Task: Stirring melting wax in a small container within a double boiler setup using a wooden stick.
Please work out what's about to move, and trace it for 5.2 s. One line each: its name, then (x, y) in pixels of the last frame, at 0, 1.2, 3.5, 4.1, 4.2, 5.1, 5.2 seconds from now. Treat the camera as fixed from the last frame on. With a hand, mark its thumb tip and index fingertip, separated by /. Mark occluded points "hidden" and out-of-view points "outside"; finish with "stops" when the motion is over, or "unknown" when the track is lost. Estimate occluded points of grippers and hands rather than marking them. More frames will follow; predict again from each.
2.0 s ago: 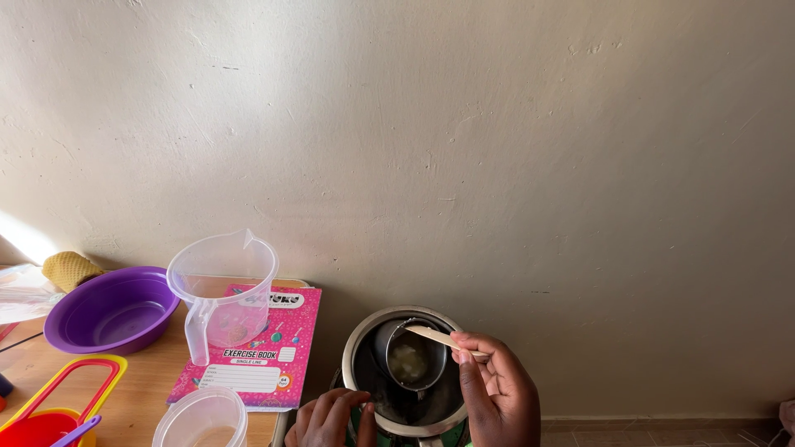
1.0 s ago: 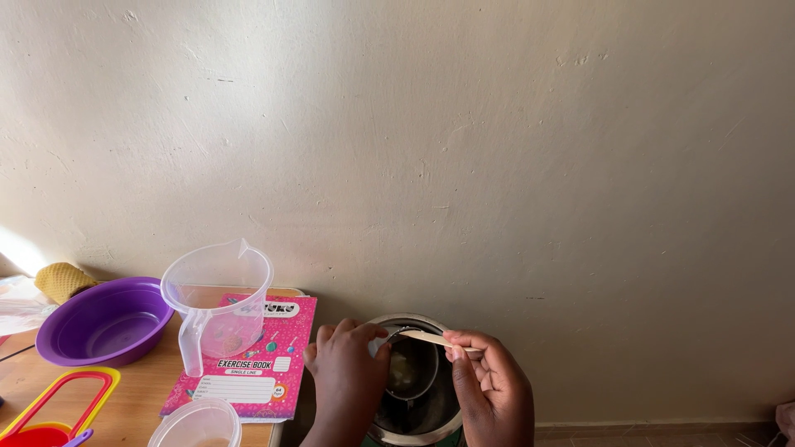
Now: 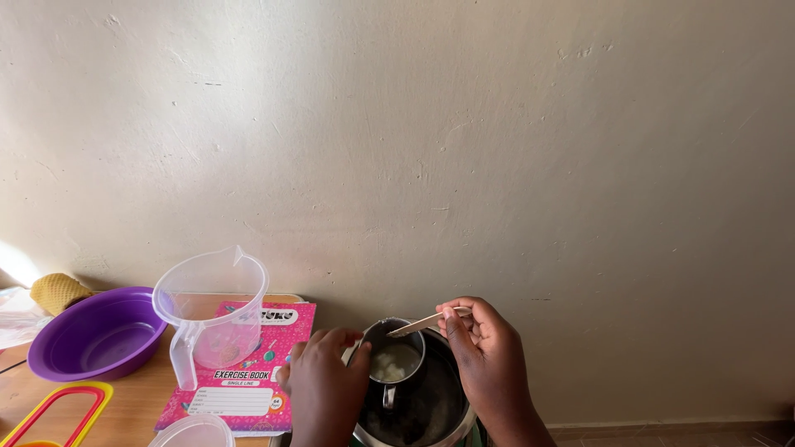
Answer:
flat wooden stick: (429, 320) (453, 346) hidden outside outside outside outside
small metal cup with wax: (393, 353) (396, 352) (414, 402) stops
left hand: (367, 347)/(362, 341) (386, 391)/(379, 397) (329, 387)/(336, 381) (300, 392)/(306, 437) (303, 392)/(305, 441) (320, 395)/outside (322, 393)/(317, 446)
right hand: (448, 314)/(440, 314) (479, 362)/(467, 351) unknown

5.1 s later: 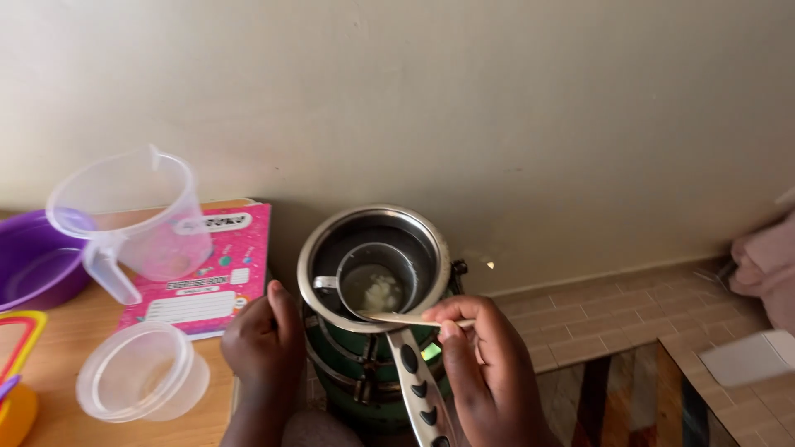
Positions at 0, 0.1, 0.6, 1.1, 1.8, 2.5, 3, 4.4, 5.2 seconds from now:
flat wooden stick: (419, 320) (421, 315) (422, 314) (422, 311) (403, 320) (414, 312) (408, 298) (394, 295) (403, 289)
small metal cup with wax: (376, 282) (376, 282) (376, 282) (376, 282) (367, 287) (373, 285) (367, 271) (361, 282) (360, 269)
left hand: (273, 288)/(279, 336) (275, 287)/(281, 335) (281, 291)/(286, 339) (282, 286)/(284, 334) (308, 287)/(318, 281) (327, 283)/(334, 289) (320, 275)/(329, 281) (311, 285)/(315, 271) (317, 281)/(314, 260)
right hand: (449, 326)/(432, 326) (450, 321)/(434, 320) (452, 313)/(435, 314) (450, 309)/(431, 314) (437, 317)/(419, 324) (442, 309)/(429, 312) (438, 302)/(427, 301) (435, 302)/(419, 299) (441, 305)/(429, 299)

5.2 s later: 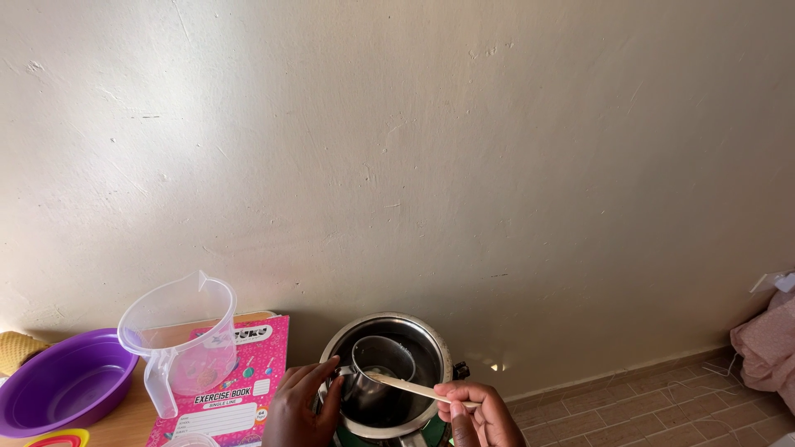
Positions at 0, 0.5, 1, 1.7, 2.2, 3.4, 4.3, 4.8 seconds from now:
flat wooden stick: (421, 390) (421, 389) (421, 391) (422, 400) (425, 411) (430, 417) stops
small metal cup with wax: (380, 369) (385, 375) (388, 377) (395, 375) (397, 382) stops
left hand: (341, 382)/(339, 361) (344, 385)/(343, 374) (346, 393)/(347, 387) (354, 403)/(354, 395) (354, 406)/(355, 394) (292, 369)/(288, 413) (290, 374)/(289, 419) (356, 393)/(355, 386)

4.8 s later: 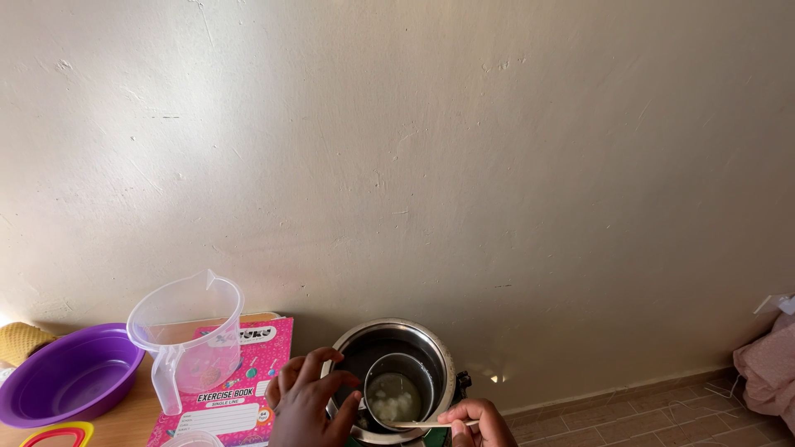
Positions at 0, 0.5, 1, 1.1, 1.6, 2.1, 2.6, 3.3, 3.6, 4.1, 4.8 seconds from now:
flat wooden stick: (434, 425) (433, 426) (436, 415) (439, 408) (426, 393) (423, 385) (426, 404) (420, 376) (421, 356) (409, 344) (411, 358)
small metal cup with wax: (399, 391) (398, 392) (400, 391) (399, 392) (397, 392) (397, 391) (395, 393) (397, 381) (398, 362) (389, 357) (378, 357)
left hand: (361, 396)/(359, 389) (363, 405)/(356, 410) (358, 398)/(356, 404) (358, 398)/(357, 403) (355, 395)/(353, 401) (356, 393)/(354, 399) (358, 400)/(359, 386) (366, 394)/(371, 365) (376, 389)/(375, 353) (380, 394)/(361, 342) (353, 383)/(349, 372)
right hand: (460, 425)/(450, 422) (458, 426)/(448, 423) (463, 416)/(454, 413) (464, 410)/(456, 405) (446, 390)/(438, 387) (445, 392)/(434, 389) (445, 401)/(433, 402) (444, 390)/(432, 381) (444, 371)/(431, 362) (430, 356)/(417, 348) (439, 371)/(428, 364)

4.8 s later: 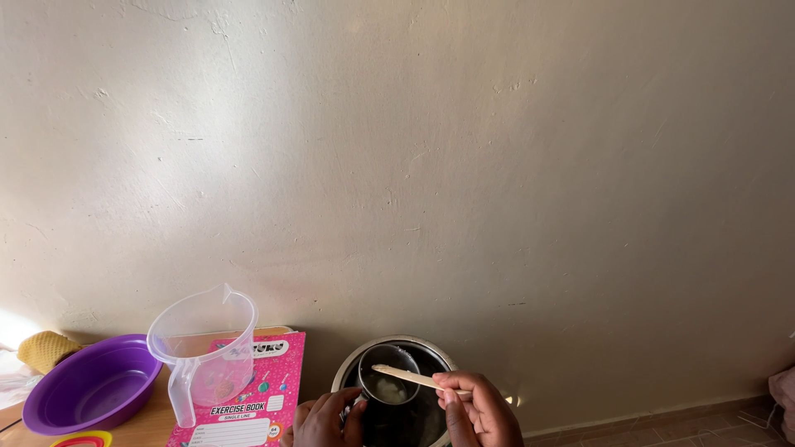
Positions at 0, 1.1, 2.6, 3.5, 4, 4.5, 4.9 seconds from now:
flat wooden stick: (421, 380) (427, 412) (425, 434) (428, 425) (428, 423) (431, 417) (430, 414)
small metal cup with wax: (389, 375) (398, 386) (399, 410) (398, 400) (398, 391) (395, 381) (391, 381)
left hand: (364, 402)/(360, 391) (366, 406)/(364, 390) (325, 395)/(336, 387) (361, 402)/(356, 395) (361, 399)/(356, 396) (361, 400)/(353, 394) (363, 407)/(353, 401)
right hand: (450, 394)/(439, 386) (450, 422)/(442, 413) (450, 441)/(441, 433) (461, 438)/(451, 427) (462, 438)/(452, 426) (465, 434)/(458, 425) (469, 435)/(462, 425)

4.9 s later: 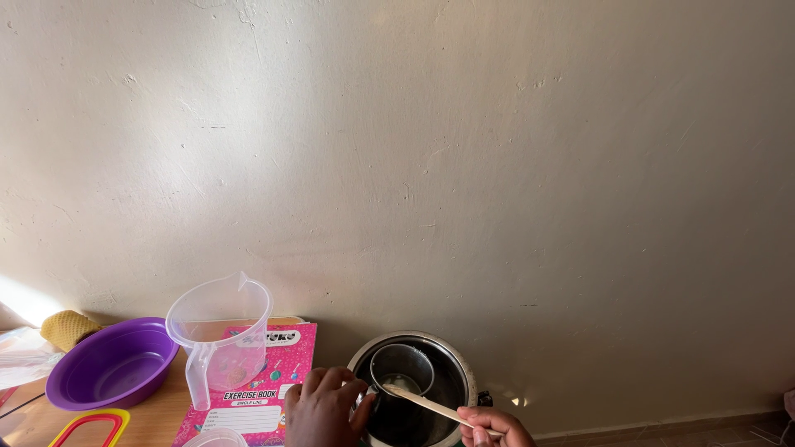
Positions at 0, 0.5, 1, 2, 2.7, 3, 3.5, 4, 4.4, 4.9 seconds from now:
flat wooden stick: (440, 409) (438, 410) (444, 413) (440, 412) (441, 421) (442, 420) (450, 424) (446, 411) (447, 403) (449, 410)
small metal cup with wax: (401, 374) (402, 376) (407, 388) (409, 398) stops
left hand: (373, 397)/(363, 392) (377, 404)/(366, 399) (382, 412)/(376, 414) (358, 385)/(367, 396) (384, 386)/(371, 420) (382, 385)/(369, 421) (372, 380)/(369, 418) (371, 380)/(363, 421) (372, 380)/(361, 420) (374, 379)/(367, 417)
right hand: (478, 431)/(471, 421) (480, 431)/(469, 420) (479, 433)/(467, 417) (480, 433)/(468, 420) (475, 440)/(464, 425) (478, 440)/(468, 428) (488, 427)/(475, 419) (474, 446)/(460, 411) (479, 435)/(465, 405) (484, 419)/(472, 403)

